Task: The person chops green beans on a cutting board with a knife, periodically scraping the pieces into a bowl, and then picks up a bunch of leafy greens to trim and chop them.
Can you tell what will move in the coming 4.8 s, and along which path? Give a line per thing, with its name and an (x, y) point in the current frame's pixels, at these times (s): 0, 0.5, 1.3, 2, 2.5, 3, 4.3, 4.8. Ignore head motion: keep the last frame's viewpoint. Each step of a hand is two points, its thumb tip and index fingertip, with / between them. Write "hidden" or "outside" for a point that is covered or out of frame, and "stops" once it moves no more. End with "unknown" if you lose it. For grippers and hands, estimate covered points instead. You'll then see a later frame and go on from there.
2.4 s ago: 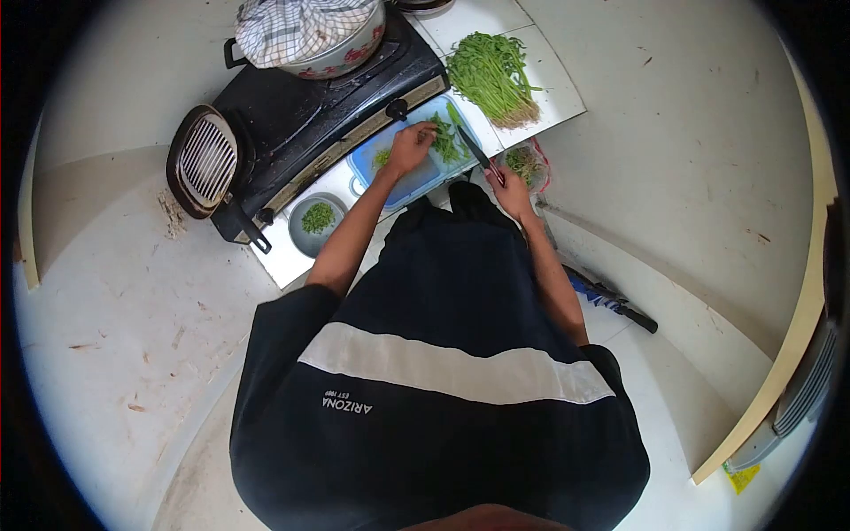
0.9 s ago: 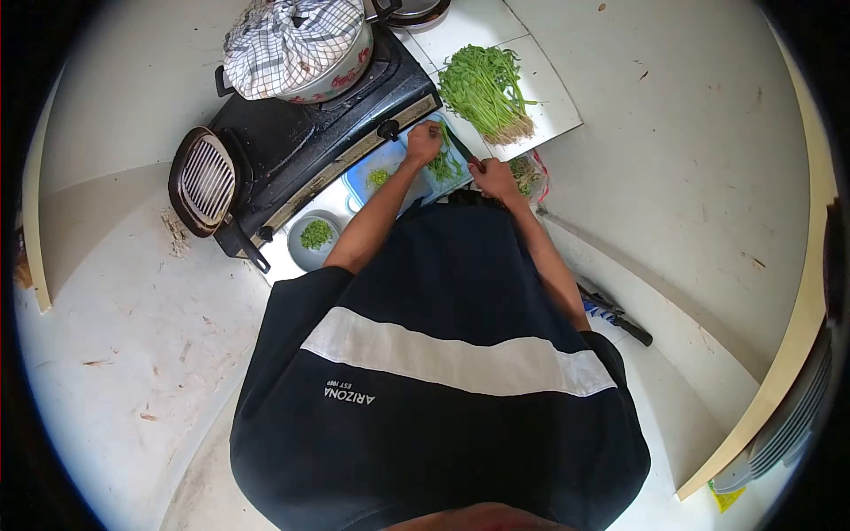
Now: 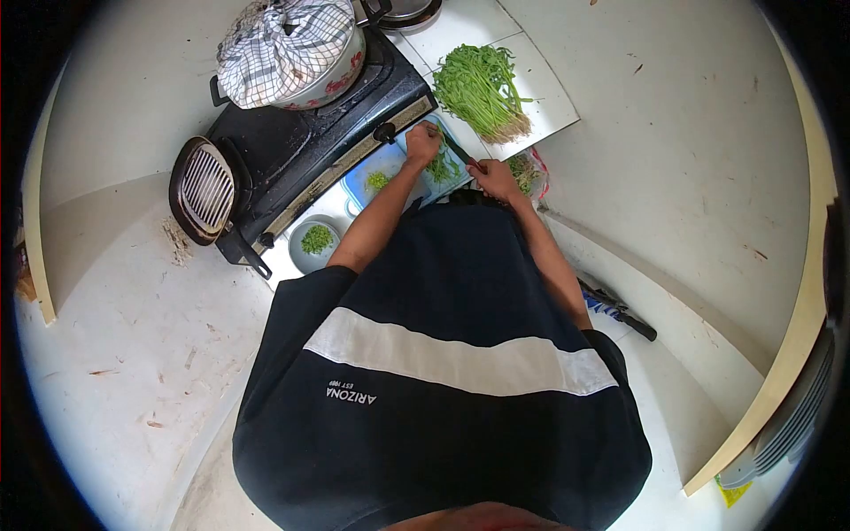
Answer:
kitchen knife: (462, 155) (465, 154) (451, 179) (407, 219) (411, 220) (404, 215) stops
green bean pieces: (440, 137) (440, 135) (398, 174) (368, 217) (372, 212) (375, 210) (373, 212) hidden
left hand: (439, 134)/(435, 130) (443, 131)/(435, 128) (400, 174)/(398, 170) (374, 217)/(372, 211) (377, 216)/(374, 208) stops
right hand: (466, 167)/(474, 177) (468, 167)/(478, 175) (454, 188)/(466, 190) (418, 231)/(428, 228) (418, 233)/(429, 228) (414, 230)/(425, 225) (411, 225)/(425, 216) (412, 225)/(425, 216)

